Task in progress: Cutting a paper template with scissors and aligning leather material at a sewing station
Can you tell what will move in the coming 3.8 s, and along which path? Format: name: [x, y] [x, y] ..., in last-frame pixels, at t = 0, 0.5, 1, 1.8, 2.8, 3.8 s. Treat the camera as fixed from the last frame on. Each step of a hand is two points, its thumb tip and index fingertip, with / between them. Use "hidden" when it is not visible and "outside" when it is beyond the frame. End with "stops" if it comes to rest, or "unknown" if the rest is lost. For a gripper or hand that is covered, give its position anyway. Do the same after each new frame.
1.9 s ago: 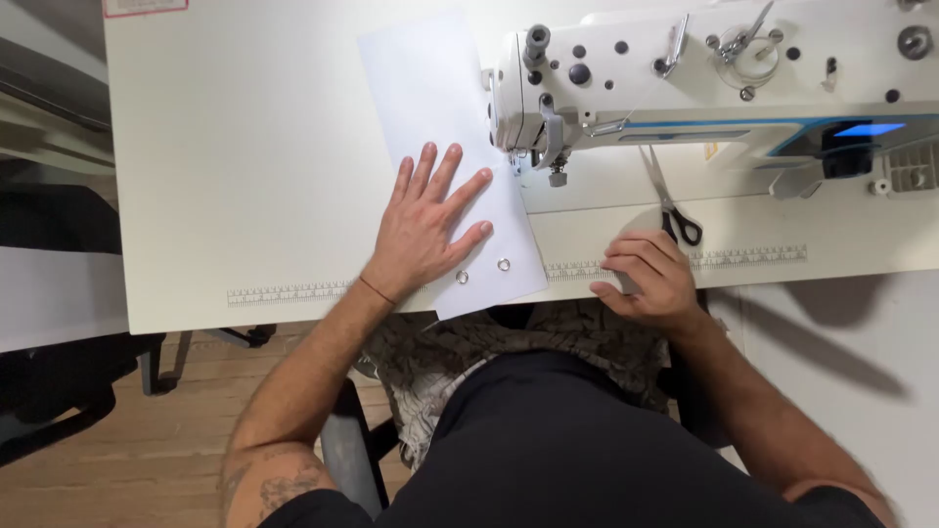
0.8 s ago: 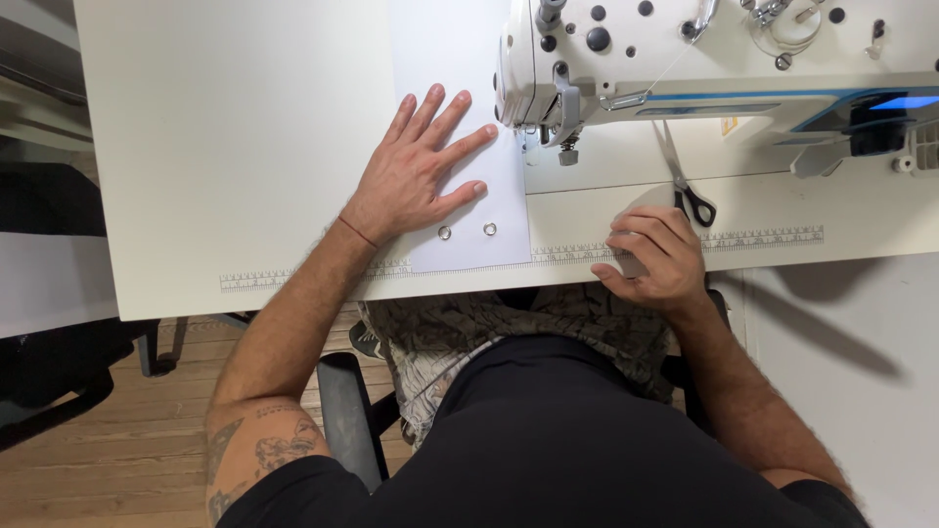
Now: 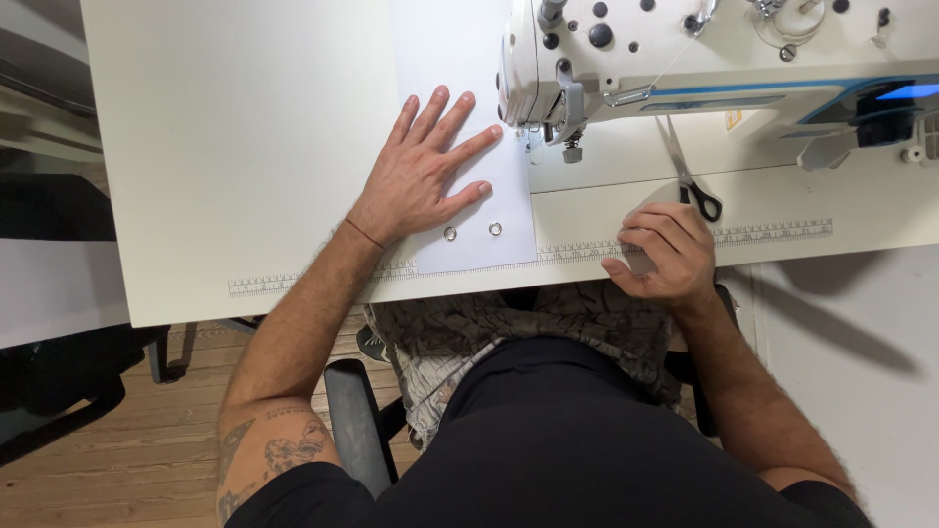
white fabric piece with two metal eyelets: [464, 126] [461, 126] [461, 121] [461, 124] [462, 122] [460, 98]
left hand: [490, 188]/[500, 127] [520, 219]/[498, 128] [518, 221]/[502, 121] [516, 220]/[501, 117] [515, 219]/[501, 116] [519, 189]/[497, 90]
right hand: [601, 258]/[623, 239] [614, 261]/[630, 237] [713, 219]/[750, 189] [751, 181]/[773, 163] [739, 189]/[788, 157] [732, 185]/[780, 159]

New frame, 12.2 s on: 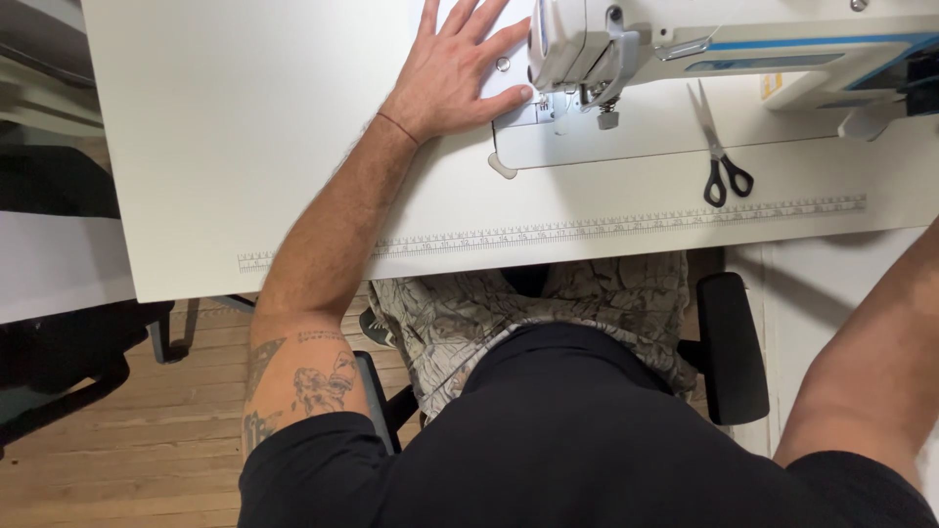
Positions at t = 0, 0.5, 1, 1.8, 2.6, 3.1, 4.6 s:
white fabric piece with two metal eyelets: [467, 7] [461, 4] [429, 54] [374, 141] [387, 190] [386, 190] [387, 176]
black-handled scissors: [716, 151] [716, 151] [717, 149] [775, 171] [776, 179] stops

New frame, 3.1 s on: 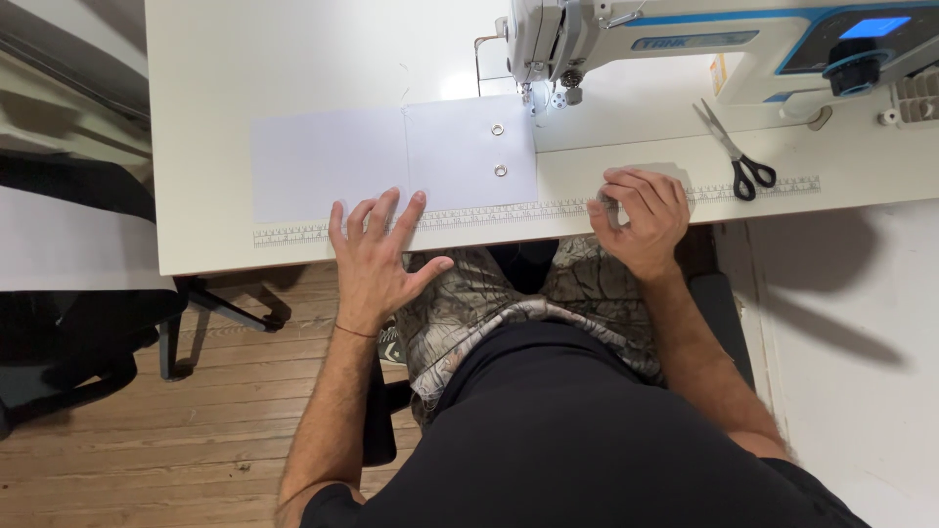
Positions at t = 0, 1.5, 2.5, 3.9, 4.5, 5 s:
white fabric piece with two metal eyelets: [396, 158] [398, 147] [399, 138] [398, 113] [399, 106] [399, 102]
left hand: [454, 262]/[422, 197] [455, 268]/[427, 196] [454, 265]/[424, 193] [440, 232]/[411, 166] [432, 223]/[411, 159] [429, 220]/[407, 152]
right hand: [585, 201]/[601, 191] [579, 194]/[591, 183] [511, 227]/[524, 185] [570, 196]/[584, 152] [715, 151]/[728, 133] [817, 140]/[815, 137]

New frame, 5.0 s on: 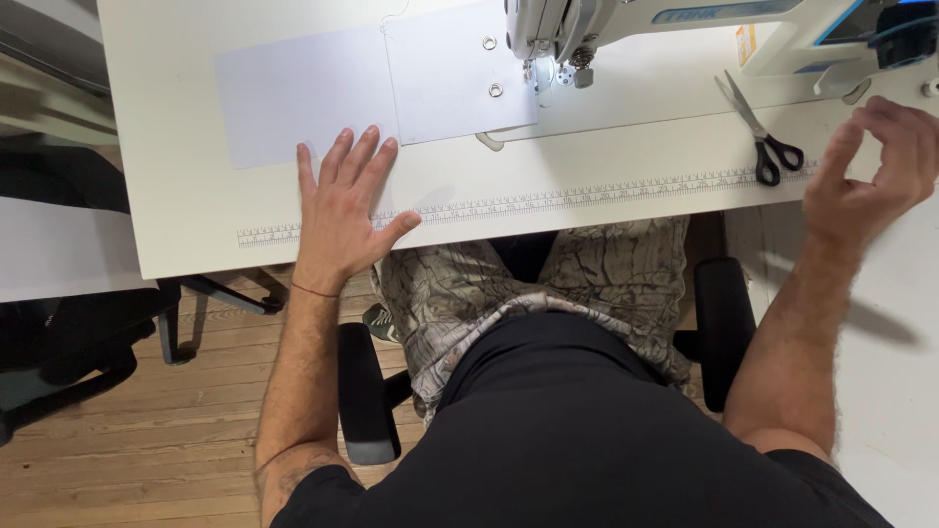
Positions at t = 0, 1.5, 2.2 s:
white fabric piece with two metal eyelets: [380, 84] [377, 62] [376, 56]
left hand: [420, 217]/[393, 140] [409, 189]/[387, 117] [411, 179]/[374, 108]
right hand: [859, 121]/[855, 116] [783, 127]/[831, 88] [784, 125]/[831, 89]

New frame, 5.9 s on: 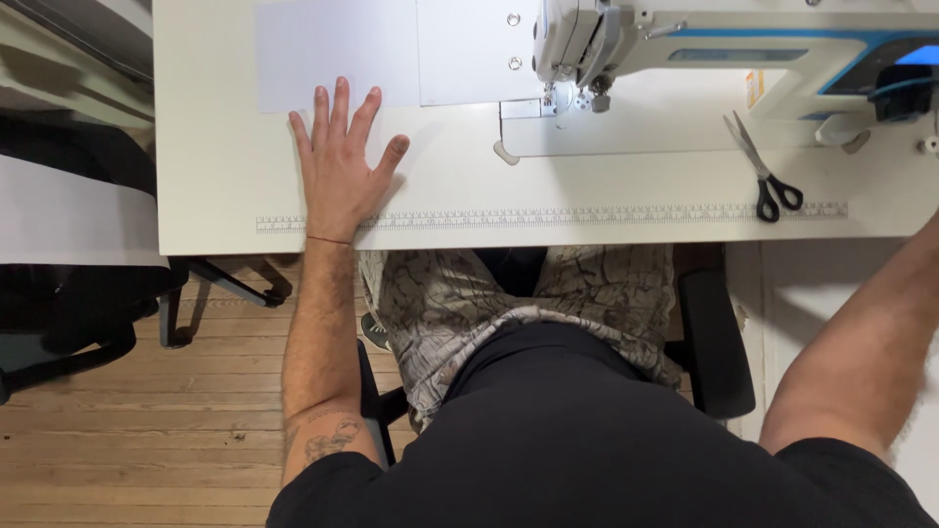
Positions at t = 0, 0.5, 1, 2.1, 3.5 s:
white fabric piece with two metal eyelets: [402, 44] [399, 52] [422, 185] [486, 222] [487, 218]
left hand: [404, 140]/[376, 89] [396, 149]/[362, 96] [467, 333]/[428, 265] [494, 216]/[484, 137] [491, 224]/[478, 130]

